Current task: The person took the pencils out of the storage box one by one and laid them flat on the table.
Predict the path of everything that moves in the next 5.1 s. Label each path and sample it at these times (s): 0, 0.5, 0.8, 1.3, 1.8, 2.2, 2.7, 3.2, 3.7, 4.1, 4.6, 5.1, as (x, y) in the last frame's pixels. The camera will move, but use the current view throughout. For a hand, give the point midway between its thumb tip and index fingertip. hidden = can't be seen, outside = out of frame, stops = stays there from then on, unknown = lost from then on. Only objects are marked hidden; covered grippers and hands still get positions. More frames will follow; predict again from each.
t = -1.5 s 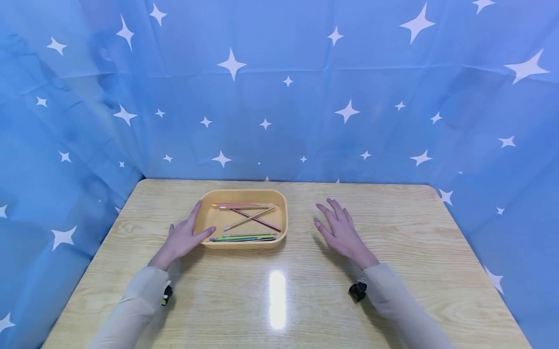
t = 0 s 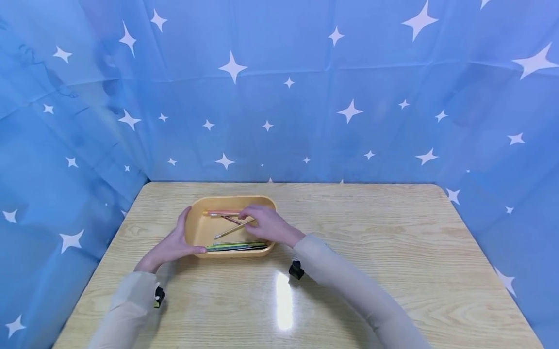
yellow wooden pencil: (241, 226) (236, 226) (236, 226) (236, 223) (236, 224) (245, 218) (272, 213) (314, 220) (351, 228) (367, 233) (381, 236) (382, 239)
right hand: (248, 224) (241, 229) (242, 228) (240, 225) (240, 224) (249, 219) (276, 212) (317, 215) (354, 220) (370, 224) (387, 225) (389, 231)

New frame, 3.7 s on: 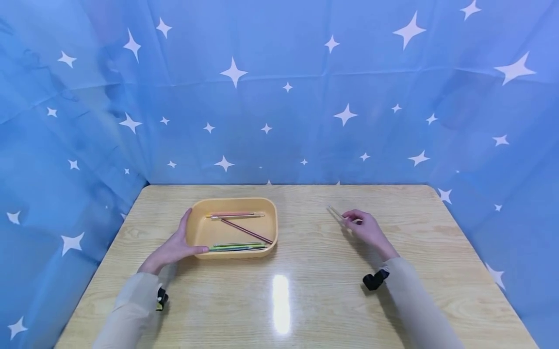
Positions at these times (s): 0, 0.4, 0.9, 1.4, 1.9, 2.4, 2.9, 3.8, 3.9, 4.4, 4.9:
yellow wooden pencil: (348, 226) (364, 230) (378, 233) stops
right hand: (351, 219) (367, 223) (383, 224) (385, 229) (384, 226) (355, 224) (321, 225) (265, 226) (259, 228) (247, 235) (239, 244)

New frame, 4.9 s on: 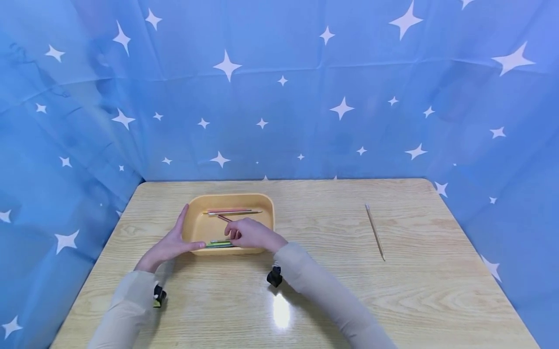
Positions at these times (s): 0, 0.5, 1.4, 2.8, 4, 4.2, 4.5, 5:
tan wooden pencil: (236, 240) (236, 240) (239, 234) (233, 227) (263, 215) (272, 219) (283, 219) (307, 228)
right hand: (235, 240) (236, 239) (239, 234) (232, 224) (263, 208) (271, 211) (282, 211) (308, 219)

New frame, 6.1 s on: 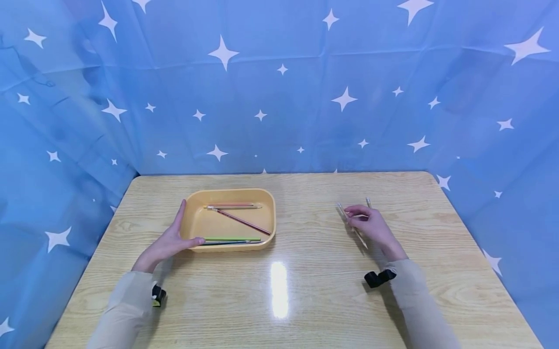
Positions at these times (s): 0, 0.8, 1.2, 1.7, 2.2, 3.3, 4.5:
tan wooden pencil: (353, 228) (388, 229) (396, 228) stops
right hand: (354, 215) (391, 217) (399, 216) (400, 216) (400, 212) (335, 214) (257, 201)

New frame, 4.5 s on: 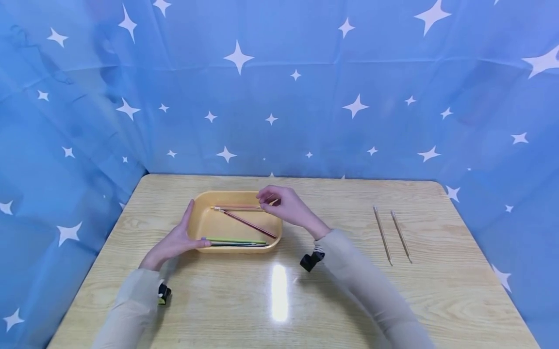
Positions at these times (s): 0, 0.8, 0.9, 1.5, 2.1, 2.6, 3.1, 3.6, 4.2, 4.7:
pink pencil with yellow eraser: (235, 207) (235, 207) (235, 207) (234, 210) (236, 215) (235, 218) (235, 220) (235, 221) stops
right hand: (265, 204) (242, 207) (241, 207) (241, 211) (243, 214) (242, 216) (240, 219) (241, 222) (243, 223) (248, 223)

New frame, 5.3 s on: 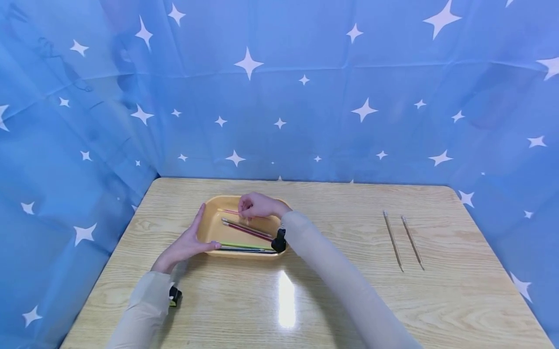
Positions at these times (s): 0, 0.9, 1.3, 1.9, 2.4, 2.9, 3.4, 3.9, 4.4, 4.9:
pink pencil with yellow eraser: (243, 213) (279, 197) (313, 199) (362, 215) (398, 230) (404, 235) stops
right hand: (247, 216) (283, 199) (316, 197) (368, 215) (403, 227) (411, 231) (410, 234) (408, 235) (406, 234) (399, 233)

